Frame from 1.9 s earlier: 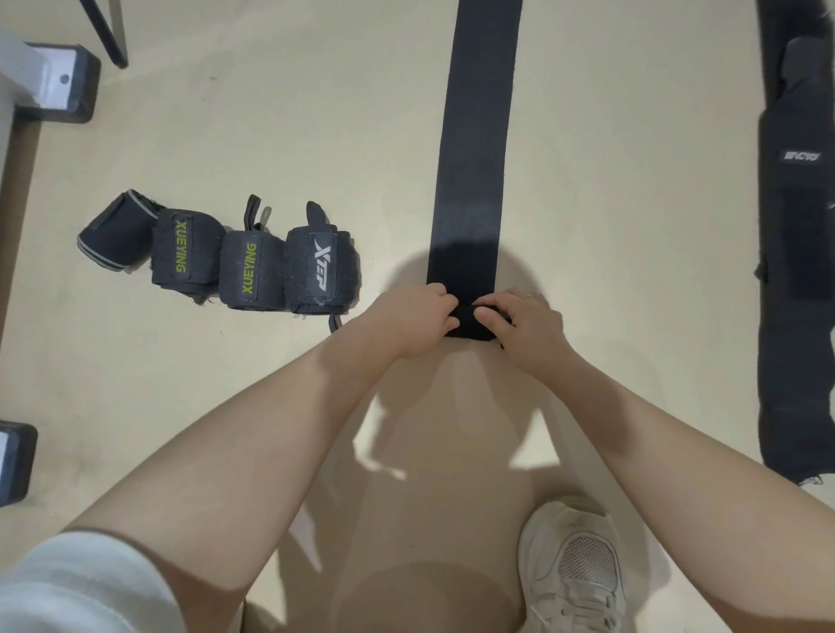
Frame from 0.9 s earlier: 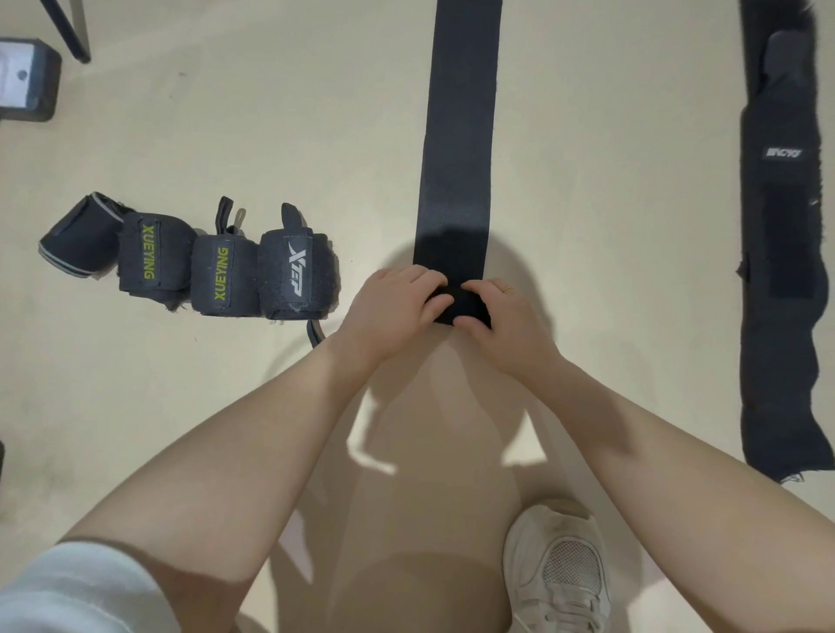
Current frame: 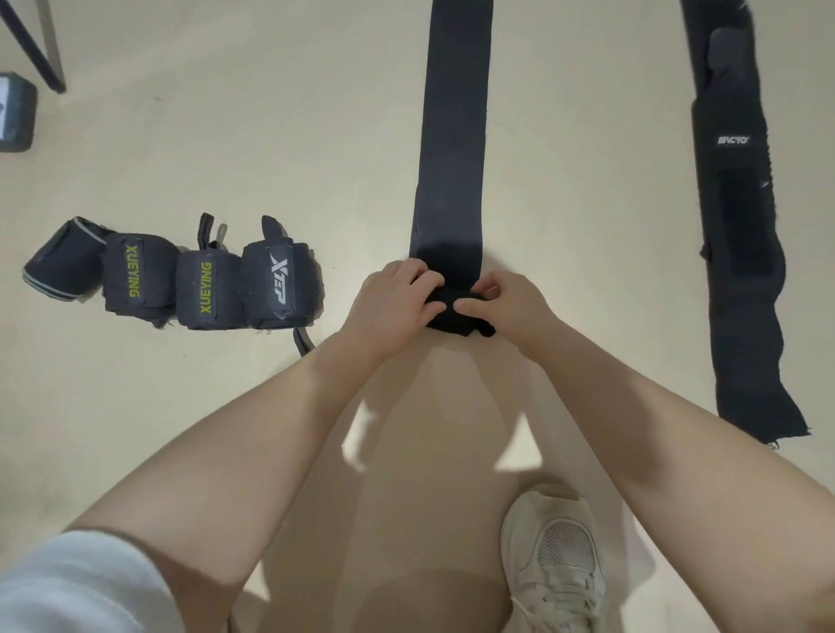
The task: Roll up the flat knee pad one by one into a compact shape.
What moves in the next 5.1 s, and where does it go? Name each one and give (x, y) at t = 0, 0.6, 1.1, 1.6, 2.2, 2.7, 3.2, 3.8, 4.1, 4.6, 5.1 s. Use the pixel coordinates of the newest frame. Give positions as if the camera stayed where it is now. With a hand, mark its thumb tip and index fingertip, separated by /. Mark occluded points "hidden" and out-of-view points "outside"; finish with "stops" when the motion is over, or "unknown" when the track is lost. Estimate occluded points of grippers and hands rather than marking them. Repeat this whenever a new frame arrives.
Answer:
black BOKEERSI knee wrap: (453, 176) (453, 182) (448, 217) (444, 203) (428, 203) (443, 271) (359, 289) (33, 37) (122, 86) (140, 180) (172, 293)
left hand: (441, 301)/(436, 273) (439, 311)/(444, 281) (448, 359)/(439, 346) (430, 350)/(424, 310) (401, 318)/(416, 310) (391, 337)/(397, 341) (366, 301)/(349, 293) outside (95, 170)/(10, 21) (84, 249)/outside (119, 319)/(100, 243)
right hand: (454, 299)/(471, 292) (512, 325)/(506, 335) (442, 390)/(447, 356) (439, 336)/(438, 321) (441, 335)/(439, 294) (402, 321)/(418, 314) (364, 304)/(379, 299) (82, 92)/(160, 32) (157, 165)/(207, 121) (282, 245)/(300, 230) (271, 339)/(285, 293)

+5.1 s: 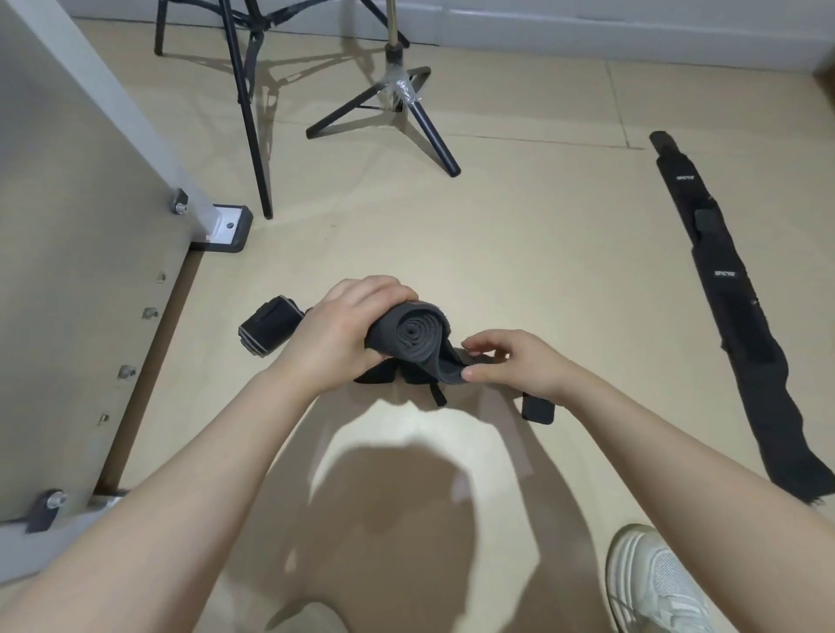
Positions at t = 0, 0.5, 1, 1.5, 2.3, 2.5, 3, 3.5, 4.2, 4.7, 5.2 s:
black BOKEERSI knee wrap: (415, 334) (418, 356) (450, 375) (451, 392) (423, 401) (452, 398) (422, 300) (440, 309) (430, 304) (474, 328) (478, 323)
rolled black XTEP wrap: (420, 375) (420, 375) (420, 375) (420, 375) (420, 375) (420, 375) (420, 375) (420, 375) (420, 375) (414, 331) (417, 326)
left hand: (397, 344)/(414, 297) (405, 379)/(418, 326) (397, 393)/(437, 364) (395, 371)/(446, 374) (349, 405)/(408, 395) (404, 407)/(443, 369) (430, 334)/(429, 257) (453, 346)/(453, 267) (446, 315)/(424, 273) (477, 343)/(462, 303) (461, 336)/(457, 294)
right hand: (464, 371)/(461, 345) (487, 343)/(491, 351) (514, 341)/(497, 334) (474, 376)/(486, 375) (469, 378)/(480, 382) (517, 318)/(500, 334) (495, 340)/(494, 297) (467, 326)/(478, 311) (475, 373)/(459, 351) (496, 365)/(498, 372) (509, 390)/(499, 376)

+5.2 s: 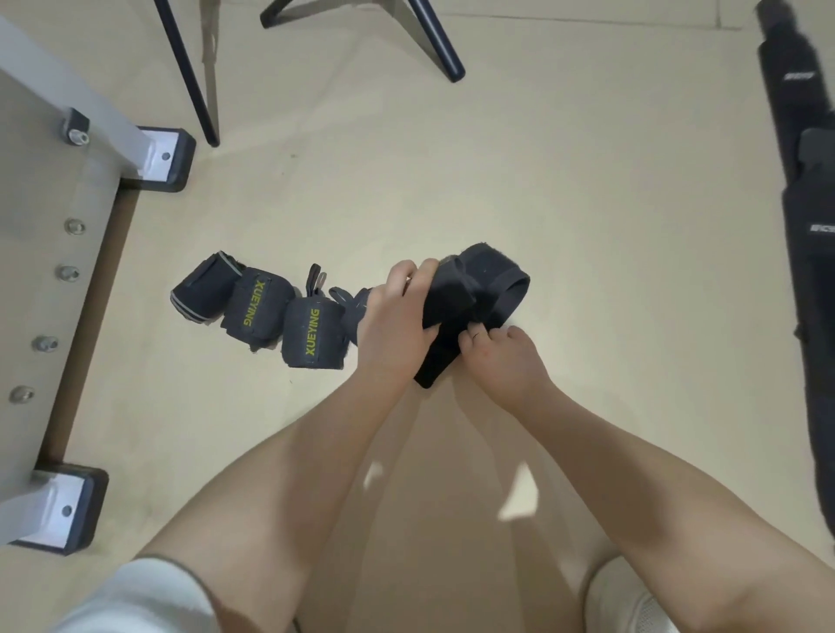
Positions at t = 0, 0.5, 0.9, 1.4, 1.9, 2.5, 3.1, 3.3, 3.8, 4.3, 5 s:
black BOKEERSI knee wrap: (462, 295) (444, 295) (501, 289) (530, 256) (559, 282) (521, 336) (530, 354) (527, 357) (531, 359) (509, 347) (488, 356)
rolled black XTEP wrap: (359, 315) (338, 328) (331, 406) stops
left hand: (435, 316)/(431, 260) (405, 315)/(410, 259) (460, 316)/(499, 238) (506, 293)/(524, 104) (491, 335)/(499, 325) (484, 305)/(483, 291) (490, 328)/(494, 309) (489, 332)/(483, 292) (500, 354)/(485, 281) (488, 336)/(464, 309) (499, 341)/(453, 297)
right hand: (499, 376)/(487, 360) (585, 347)/(579, 345) (525, 290)/(528, 248) (543, 296)/(574, 201) (604, 301)/(580, 227) (542, 377)/(560, 267) (532, 395)/(558, 288) (526, 399)/(544, 281) (559, 377)/(537, 295) (540, 373)/(556, 258) (520, 382)/(536, 378)

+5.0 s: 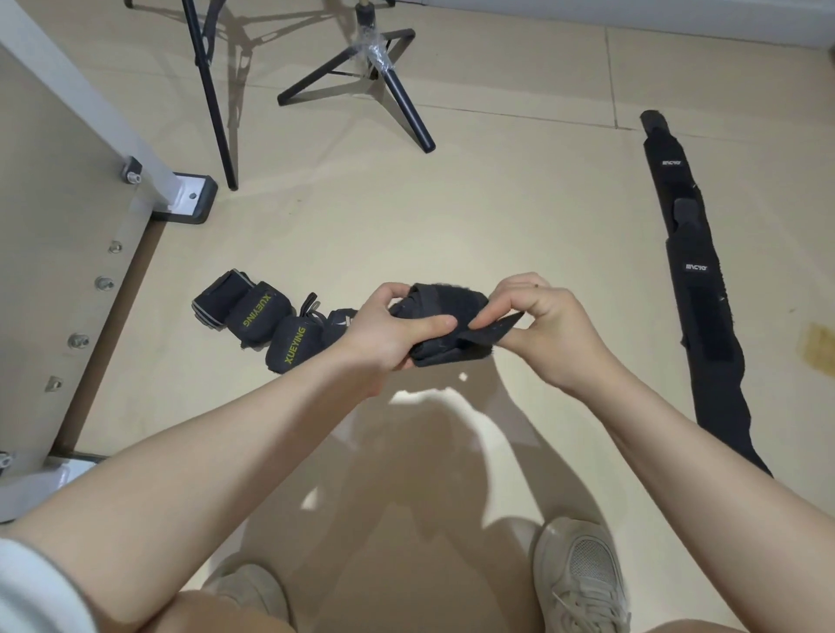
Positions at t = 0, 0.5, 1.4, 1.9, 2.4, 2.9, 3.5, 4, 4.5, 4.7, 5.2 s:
black BOKEERSI knee wrap: (446, 324) (468, 321) (455, 334) (457, 321) (437, 328) (441, 337) (412, 335) (408, 329) stops
black JINGYO knee wraps: (699, 290) (699, 290) (699, 290) (699, 290) (699, 290) (699, 290) (699, 290) (699, 290) (701, 317) (676, 309) (558, 319)
left hand: (454, 316)/(425, 293) (427, 296)/(408, 279) (452, 325)/(426, 323) (460, 341)/(457, 329) (450, 351)/(414, 335) (384, 361)/(397, 330) (358, 353)/(367, 319) (514, 355)/(508, 338) (654, 365)/(655, 337) (654, 344)/(663, 311) (548, 340)/(549, 307)
right hand: (466, 337)/(472, 324) (481, 334)/(482, 324) (446, 369)/(469, 310) (477, 314)/(470, 312) (463, 337)/(462, 338) (438, 322)/(457, 326) (425, 314)/(434, 320) (626, 347)/(616, 340) (725, 345)/(720, 330) (692, 343)/(685, 327) (554, 369)/(539, 369)

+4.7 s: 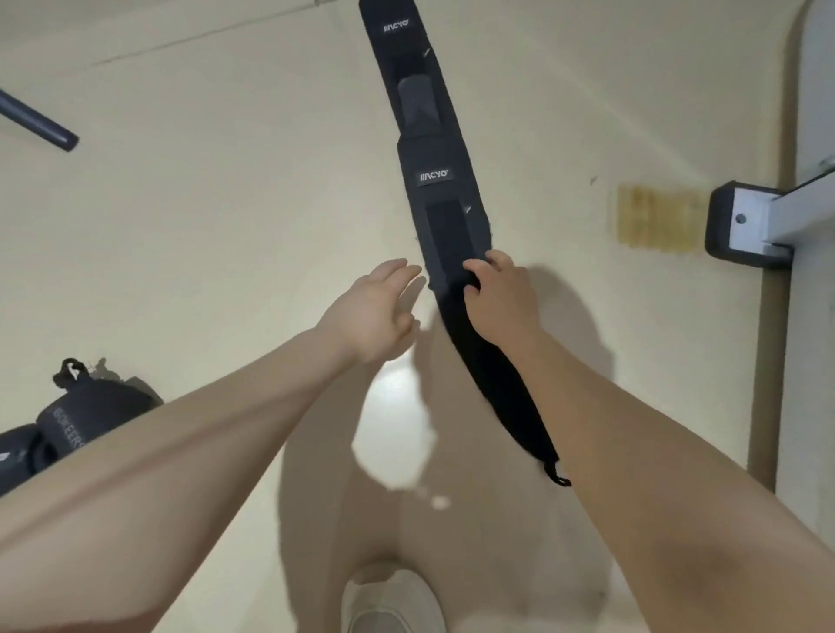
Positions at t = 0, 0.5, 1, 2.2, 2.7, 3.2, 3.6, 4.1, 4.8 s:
black JINGYO knee wraps: (451, 238) (309, 317) (293, 361) (278, 327) (260, 284) (226, 255) (224, 266) (230, 278) (236, 279)
left hand: (408, 311)/(415, 259) (294, 353)/(289, 304) (270, 376)/(243, 329) (240, 338)/(228, 248) (237, 313)/(222, 224) (184, 361)/(191, 332) (222, 402)/(245, 384) (279, 480)/(278, 479) (286, 464)/(286, 469)
right hand: (474, 280)/(470, 257) (300, 394)/(292, 396) (297, 340)/(298, 315) (220, 198)/(241, 177) (229, 229)/(222, 236) (239, 305)/(231, 263) (260, 422)/(271, 393) (297, 464)/(298, 461) (313, 455)/(313, 455)

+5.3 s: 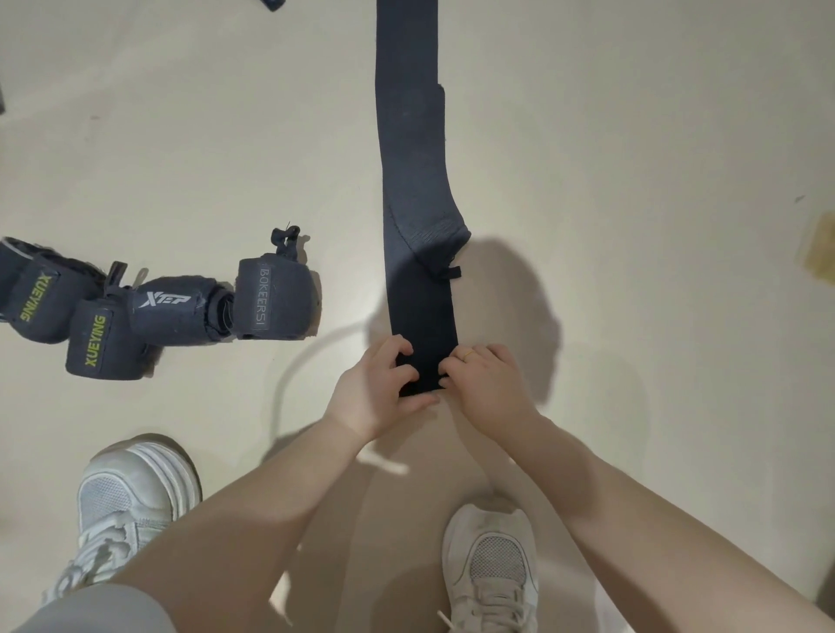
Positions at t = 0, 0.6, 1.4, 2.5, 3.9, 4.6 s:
black JINGYO knee wraps: (415, 196) (416, 191) (416, 180) (412, 187) (415, 178) (414, 172)
left hand: (431, 383)/(407, 388) (416, 358)/(407, 362) (406, 338)/(406, 342) (421, 327)/(417, 326) (411, 317)/(419, 298) (400, 284)/(411, 280)
right hand: (448, 376)/(453, 388) (442, 359)/(453, 370) (429, 311)/(443, 314) (427, 339)/(442, 336) (441, 314)/(450, 308) (441, 298)/(439, 292)

